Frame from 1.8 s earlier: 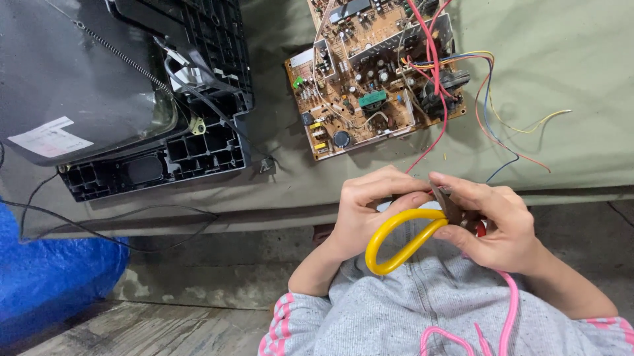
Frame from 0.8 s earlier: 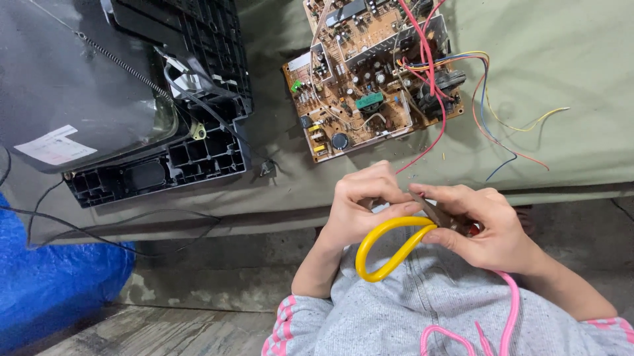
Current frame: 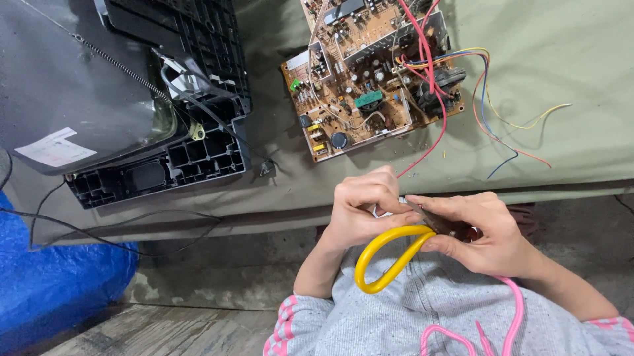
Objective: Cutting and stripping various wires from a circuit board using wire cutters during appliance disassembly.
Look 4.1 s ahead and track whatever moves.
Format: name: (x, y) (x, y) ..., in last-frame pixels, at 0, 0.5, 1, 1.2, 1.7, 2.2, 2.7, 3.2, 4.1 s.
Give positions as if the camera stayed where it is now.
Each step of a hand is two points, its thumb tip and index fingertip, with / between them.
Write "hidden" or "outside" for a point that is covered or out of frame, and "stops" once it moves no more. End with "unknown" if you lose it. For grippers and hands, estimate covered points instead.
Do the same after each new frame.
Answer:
scissors with yellow and red handles: (430, 232) (465, 209) (472, 207) (473, 213) (438, 227) (436, 223) (434, 224) (438, 218) (437, 215)
left hand: (421, 219)/(405, 217) (417, 195)/(412, 198) (412, 192)/(407, 199) (410, 193)/(406, 200) (412, 197)/(409, 199) (403, 232)/(420, 205) (412, 227)/(422, 205) (413, 217)/(425, 193) (412, 217)/(423, 186)
right hand: (424, 248)/(414, 200) (458, 206)/(421, 183) (480, 195)/(426, 181) (486, 212)/(424, 183) (441, 241)/(419, 182) (427, 239)/(427, 190) (428, 237)/(431, 194) (428, 233)/(435, 184) (430, 228)/(433, 176)

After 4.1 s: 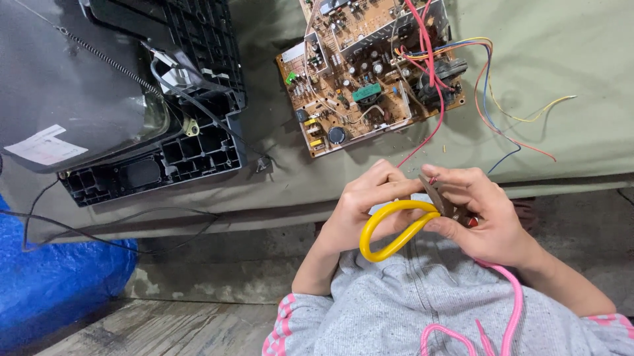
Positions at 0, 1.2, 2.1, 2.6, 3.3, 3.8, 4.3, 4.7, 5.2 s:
scissors with yellow and red handles: (438, 212) (435, 214) (436, 216) (438, 216) (439, 211) (434, 221) (434, 218) (436, 219) (450, 223)
left hand: (412, 214)/(423, 183) (414, 219)/(420, 194) (416, 220)/(423, 197) (416, 223)/(422, 197) (416, 210)/(425, 190) (409, 197)/(416, 189) (409, 205)/(415, 196) (416, 224)/(417, 200) (415, 205)/(421, 193)
right hand: (431, 225)/(434, 172) (429, 229)/(434, 187) (432, 231)/(437, 190) (433, 231)/(435, 190) (437, 225)/(441, 183) (432, 234)/(432, 178) (427, 233)/(430, 187) (429, 234)/(433, 190) (454, 225)/(435, 186)

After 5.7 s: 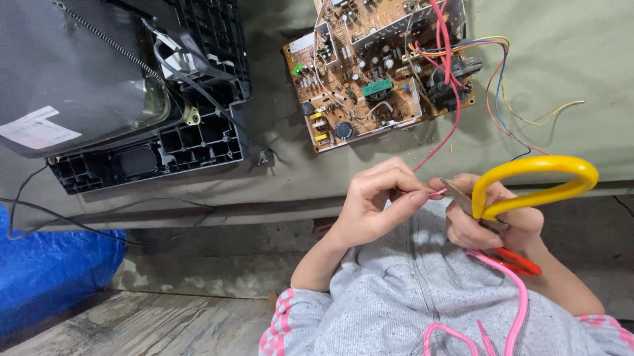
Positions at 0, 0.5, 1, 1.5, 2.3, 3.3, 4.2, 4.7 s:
scissors with yellow and red handles: (485, 212) (447, 221) (444, 216) (440, 218) (444, 218) (444, 218) (443, 218) (469, 221)
left hand: (425, 194)/(429, 195) (422, 189)/(425, 190) (426, 194)/(428, 188) (419, 186)/(418, 195) (421, 222)/(432, 198) (426, 222)/(436, 203) (423, 224)/(435, 203) (423, 196)/(413, 204)
right hand: (496, 207)/(436, 185) (444, 236)/(445, 177) (436, 235)/(447, 179) (428, 233)/(437, 179) (435, 233)/(445, 187) (438, 231)/(447, 190) (439, 230)/(445, 190) (475, 216)/(443, 195)

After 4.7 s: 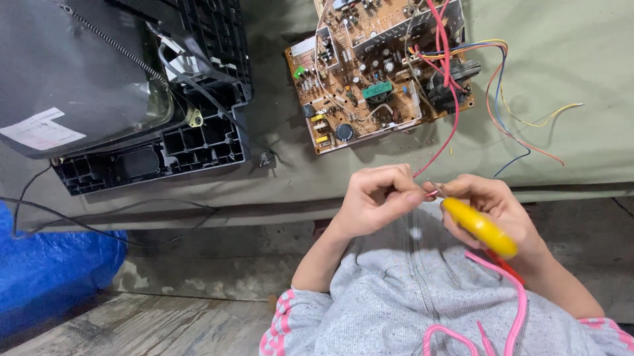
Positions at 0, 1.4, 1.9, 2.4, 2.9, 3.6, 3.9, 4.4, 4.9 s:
scissors with yellow and red handles: (468, 220) (445, 219) (499, 225) (449, 224) (450, 228) (453, 215) (554, 191) (500, 222) (483, 233)
long red wire: (448, 142) (435, 136) (439, 141) (438, 142) (443, 139) (446, 140) (443, 139) (451, 141) (442, 136)
left hand: (422, 195)/(412, 203) (423, 208)/(422, 202) (415, 188)/(416, 193) (425, 199)/(421, 201) (425, 199)/(427, 197) (433, 201)/(436, 192) (419, 189)/(419, 192) (430, 195)/(437, 197) (433, 194)/(437, 191)
right hand: (473, 215)/(442, 195) (438, 233)/(444, 184) (489, 222)/(457, 176) (446, 238)/(458, 181) (446, 243)/(453, 181) (448, 229)/(456, 179) (561, 172)/(581, 128) (511, 218)/(450, 181) (498, 237)/(446, 182)

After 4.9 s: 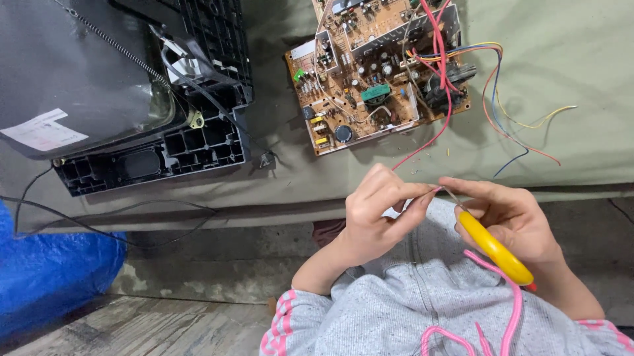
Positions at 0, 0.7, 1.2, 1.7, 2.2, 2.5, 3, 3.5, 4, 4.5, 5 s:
scissors with yellow and red handles: (477, 231) (495, 233) (484, 241) (441, 227) (439, 223) (438, 223) (438, 222) (436, 229) (434, 230) (438, 227) (472, 230)
long red wire: (436, 137) (438, 155) (454, 159) (454, 152) (451, 150) (447, 150) (438, 149) (445, 153) (451, 154) (455, 149) (432, 143)
left hand: (428, 194)/(432, 190) (406, 210)/(414, 201) (401, 192)/(411, 190) (424, 196)/(422, 193) (425, 200)/(423, 194) (422, 201)/(423, 196) (427, 206)/(423, 199) (429, 215)/(414, 215) (431, 214)/(392, 214) (432, 207)/(403, 207) (424, 195)/(416, 190)
right hand: (491, 235)/(441, 182) (509, 228)/(442, 196) (482, 244)/(435, 184) (435, 237)/(441, 167) (432, 236)/(439, 174) (430, 239)/(437, 182) (429, 239)/(434, 184) (428, 245)/(432, 193) (427, 245)/(428, 196) (431, 241)/(430, 189) (466, 234)/(429, 180)

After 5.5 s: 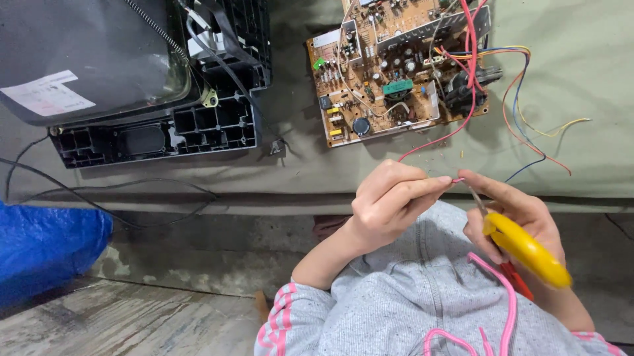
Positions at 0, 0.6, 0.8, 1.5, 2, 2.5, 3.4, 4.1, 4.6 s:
scissors with yellow and red handles: (501, 231) (487, 224) (485, 227) (489, 238) (450, 228) (450, 220) (456, 208) stops
long red wire: (448, 136) (439, 136) (436, 137) (444, 139) (458, 141) (459, 138) (469, 136) (475, 141) (480, 142)
left hand: (444, 185)/(444, 179) (438, 191)/(440, 183) (436, 192)/(439, 183) (432, 190)/(432, 184) (432, 187)/(432, 189) (438, 190)/(437, 188) (434, 189)/(449, 182) (444, 207)/(449, 194) (448, 206)/(451, 199)
right hand: (494, 227)/(460, 174) (487, 230)/(468, 176) (477, 225)/(469, 181) (482, 230)/(456, 186) (442, 243)/(449, 180) (442, 232)/(448, 184) (448, 225)/(462, 187) stops

